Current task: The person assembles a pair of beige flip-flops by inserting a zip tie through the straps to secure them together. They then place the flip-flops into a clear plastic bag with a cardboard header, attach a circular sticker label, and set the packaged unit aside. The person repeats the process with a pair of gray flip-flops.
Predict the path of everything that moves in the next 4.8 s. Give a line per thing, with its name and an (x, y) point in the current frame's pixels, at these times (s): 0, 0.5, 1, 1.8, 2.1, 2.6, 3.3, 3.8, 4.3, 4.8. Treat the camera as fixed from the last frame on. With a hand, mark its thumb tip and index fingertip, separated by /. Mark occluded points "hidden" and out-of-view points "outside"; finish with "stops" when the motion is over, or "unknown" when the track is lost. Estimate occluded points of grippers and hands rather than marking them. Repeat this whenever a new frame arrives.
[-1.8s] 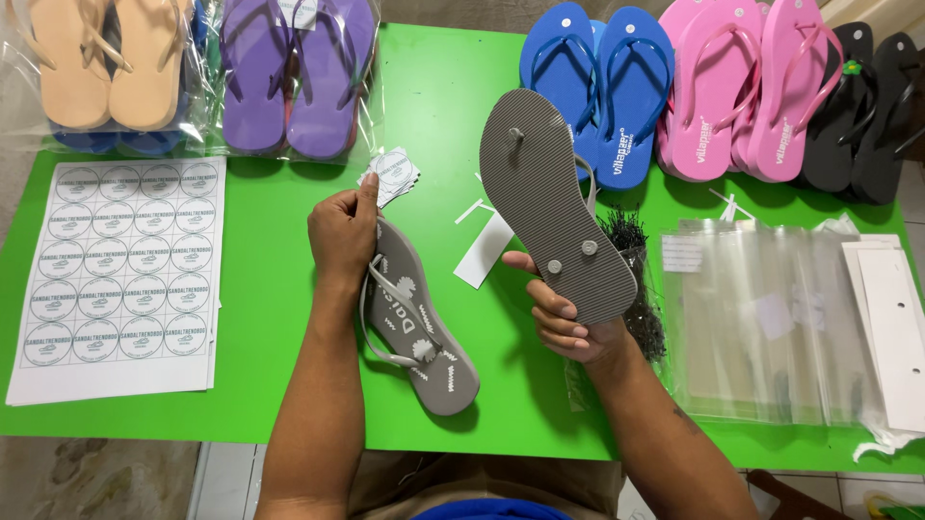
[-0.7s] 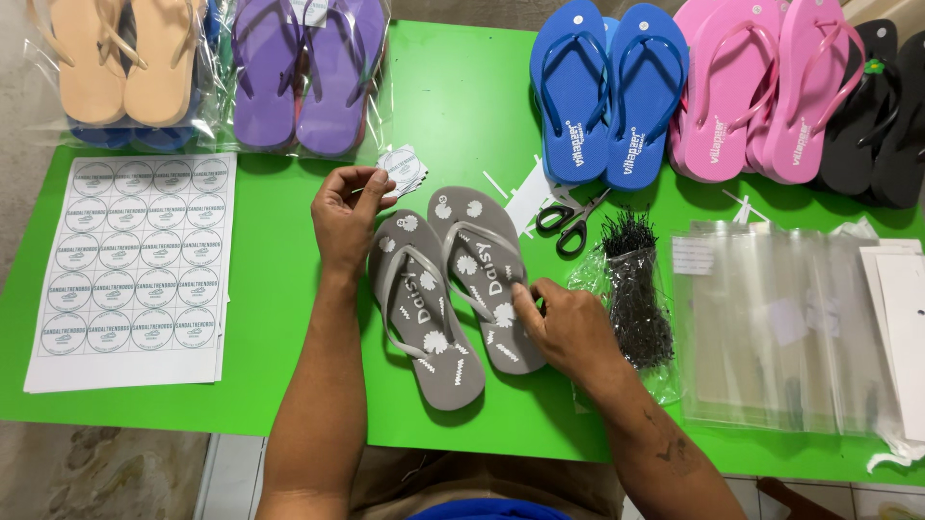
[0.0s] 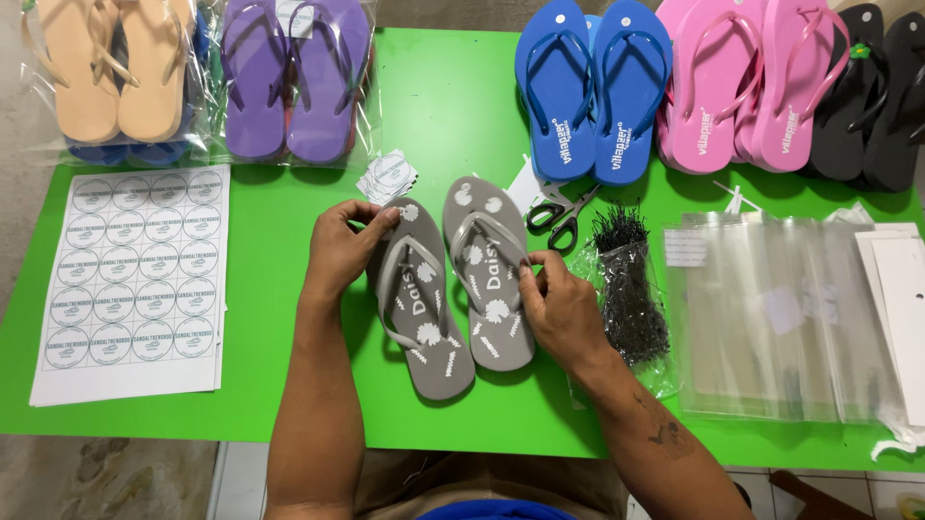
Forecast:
left hand: (395, 212)/(387, 218) (388, 191)/(377, 187) (422, 269)/(416, 204) (467, 277)/(460, 186) (475, 263)/(452, 181) (431, 307)/(433, 271) (439, 309)/(433, 271) (434, 313)/(430, 271) (509, 363)/(517, 342) (628, 383)/(620, 327)
right hand: (522, 273)/(528, 265) (510, 284)/(523, 259) (485, 299)/(524, 238) (480, 294)/(523, 238) (479, 295)/(523, 241) (481, 294)/(526, 237) (459, 304)/(474, 261) (456, 306)/(474, 261) (528, 297)/(521, 281) (735, 202)/(718, 205)

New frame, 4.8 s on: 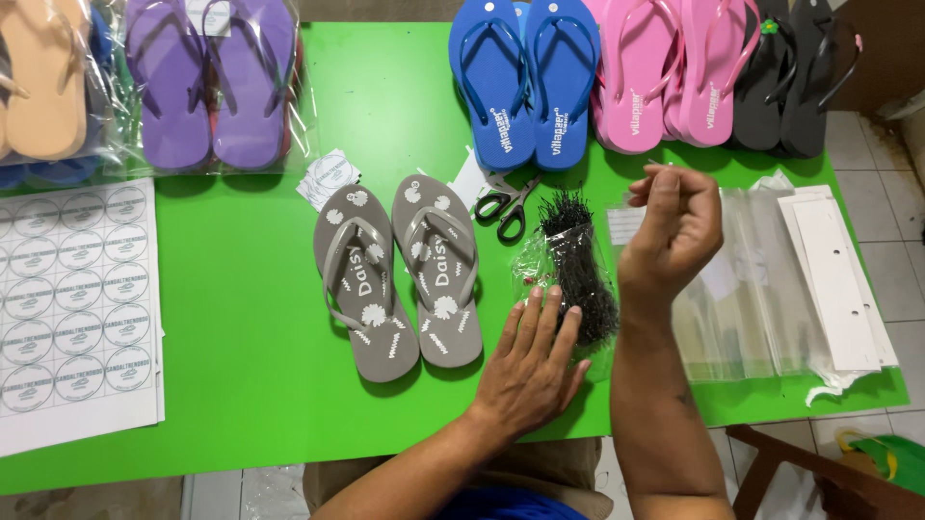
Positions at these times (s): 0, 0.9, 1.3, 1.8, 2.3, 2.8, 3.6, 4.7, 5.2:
thin black zip tie: hidden hidden hidden hidden (582, 202) (644, 170) (544, 210) (489, 232) (473, 248)
left hand: (584, 362)/(572, 308) (601, 364)/(589, 300) (602, 368)/(598, 305) (603, 368)/(597, 305) (603, 368)/(597, 305) (603, 367)/(598, 305) (557, 353)/(557, 329) (391, 271)/(379, 263) (394, 273)/(381, 267)
right hand: (665, 175)/(650, 178) (579, 187)/(585, 187) (586, 179)/(587, 183) (618, 163)/(620, 165) (606, 171)/(606, 174) (667, 157)/(669, 159) (557, 211)/(554, 210) (507, 227)/(501, 226) (485, 239)/(481, 238)

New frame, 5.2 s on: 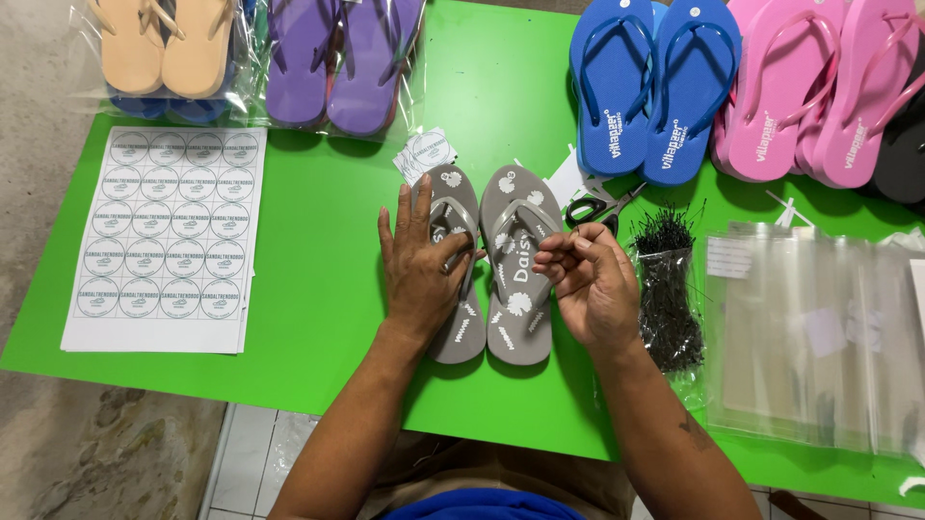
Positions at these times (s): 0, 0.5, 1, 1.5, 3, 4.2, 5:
thin black zip tie: (568, 246) (558, 245) (509, 252) (491, 241) (491, 249) stops
left hand: (481, 255)/(469, 246) (480, 253)/(468, 252) (458, 246)/(447, 240) (478, 251)/(467, 240) (483, 255)/(484, 243) stops
right hand: (584, 239)/(579, 237) (575, 240)/(569, 239) (525, 249)/(525, 246) (505, 252)/(508, 245) (502, 257)/(504, 254) stops

